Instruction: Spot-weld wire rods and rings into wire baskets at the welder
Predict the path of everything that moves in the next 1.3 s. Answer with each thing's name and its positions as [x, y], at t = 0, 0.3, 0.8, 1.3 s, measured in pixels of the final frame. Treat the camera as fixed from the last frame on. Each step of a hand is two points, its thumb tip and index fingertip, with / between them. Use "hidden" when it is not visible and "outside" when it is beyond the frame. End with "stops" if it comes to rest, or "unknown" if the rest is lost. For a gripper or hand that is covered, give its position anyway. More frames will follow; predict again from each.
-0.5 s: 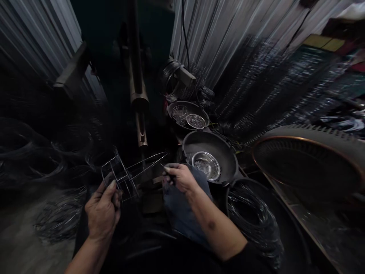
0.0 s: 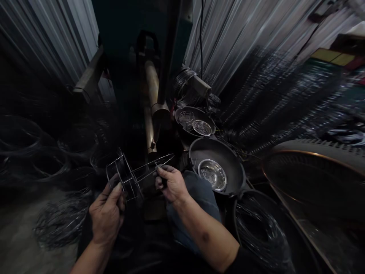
wire basket frame: [127, 178] [129, 167] [130, 162] [129, 161]
small metal wire piece: [156, 165] [157, 154] [155, 147] [159, 142]
left hand: [122, 184]/[118, 175] [125, 168]/[122, 163] [125, 160]/[124, 157] [123, 154]/[122, 152]
right hand: [157, 168]/[159, 170] [158, 156]/[160, 158] [156, 147]/[158, 150] [161, 138]/[165, 142]

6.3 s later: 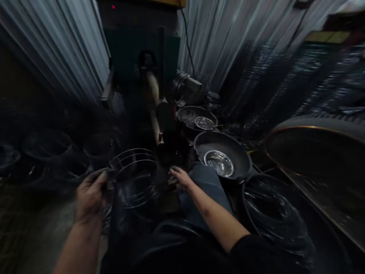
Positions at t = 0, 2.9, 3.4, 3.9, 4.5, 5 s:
wire basket frame: [135, 177] hidden hidden [155, 172] [154, 153] [153, 150]
curved wire rod: hidden [279, 196] [344, 212] [260, 153] [175, 128] [170, 126]
right hand: [168, 170]/[168, 169] [283, 198]/[285, 200] [351, 218]/[354, 225] [268, 154]/[272, 155] [178, 137]/[182, 137] [174, 134]/[179, 134]

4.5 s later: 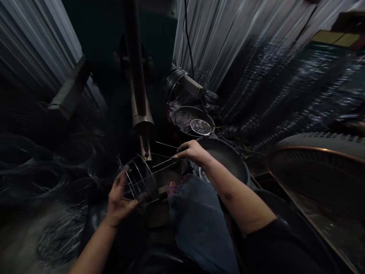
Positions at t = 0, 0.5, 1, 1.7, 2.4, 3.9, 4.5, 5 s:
wire basket frame: [140, 179] [138, 174] [136, 171] [136, 168] [139, 167] [138, 165] [138, 162] [139, 161]
curved wire rod: [168, 145] [162, 142] [163, 138] [164, 136] [164, 138] [160, 141] [160, 137] [159, 136]
left hand: [143, 192]/[126, 167] [144, 185]/[128, 161] [143, 180]/[125, 156] [142, 178]/[125, 154] [143, 176]/[127, 153] [141, 175]/[123, 152] [142, 170]/[126, 149] [143, 169]/[127, 148]
right hand: [172, 158]/[177, 156] [167, 155]/[173, 152] [164, 148]/[169, 147] [164, 146]/[169, 144] [166, 143]/[170, 141] [162, 150]/[168, 150] [163, 146]/[168, 146] [162, 144]/[167, 144]

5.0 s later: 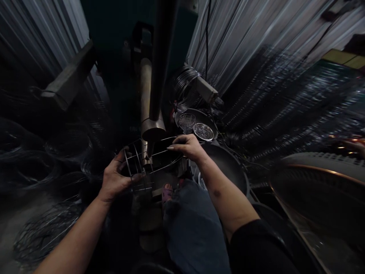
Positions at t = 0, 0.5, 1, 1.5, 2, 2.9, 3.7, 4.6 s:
wire basket frame: [140, 164] [143, 166] [136, 192] [134, 226] [136, 215] [123, 200] [136, 243] [143, 240]
left hand: [143, 173]/[128, 148] [143, 174]/[131, 150] [134, 198]/[123, 184] [108, 269]/[109, 248] outside [109, 235]/[102, 220] [116, 256]/[119, 234] [135, 266]/[137, 231]
right hand: [167, 148]/[173, 148] [168, 147]/[173, 148] [159, 228]/[158, 213] [167, 259]/[166, 243] [154, 245]/[145, 243] [139, 231]/[134, 227] [143, 251]/[148, 240] [139, 210]/[141, 219]

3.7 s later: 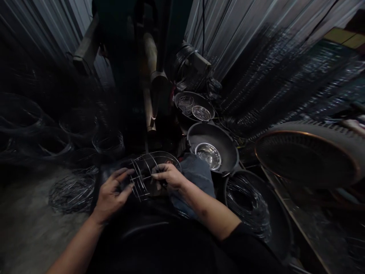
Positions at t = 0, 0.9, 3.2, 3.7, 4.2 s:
wire basket frame: [146, 175] [151, 177] [141, 168] [141, 163] [149, 142]
left hand: [133, 182]/[133, 170] [145, 193]/[146, 167] unknown
right hand: [152, 176]/[154, 175] [146, 160]/[148, 162] [152, 145]/[154, 139] [160, 143]/[160, 143] [168, 123]/[171, 127]

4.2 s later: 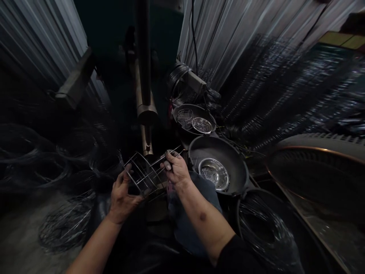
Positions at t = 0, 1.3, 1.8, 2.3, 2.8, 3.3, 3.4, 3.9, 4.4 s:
wire basket frame: [144, 174] [140, 158] [141, 157] [141, 158] [137, 155] stops
left hand: [147, 188]/[130, 165] [147, 170]/[131, 148] [149, 170]/[132, 148] [149, 170]/[129, 150] [147, 167]/[129, 149] stops
right hand: [165, 150]/[168, 154] [160, 132]/[164, 137] [158, 135]/[162, 139] [161, 137]/[165, 141] [158, 130]/[162, 136] stops

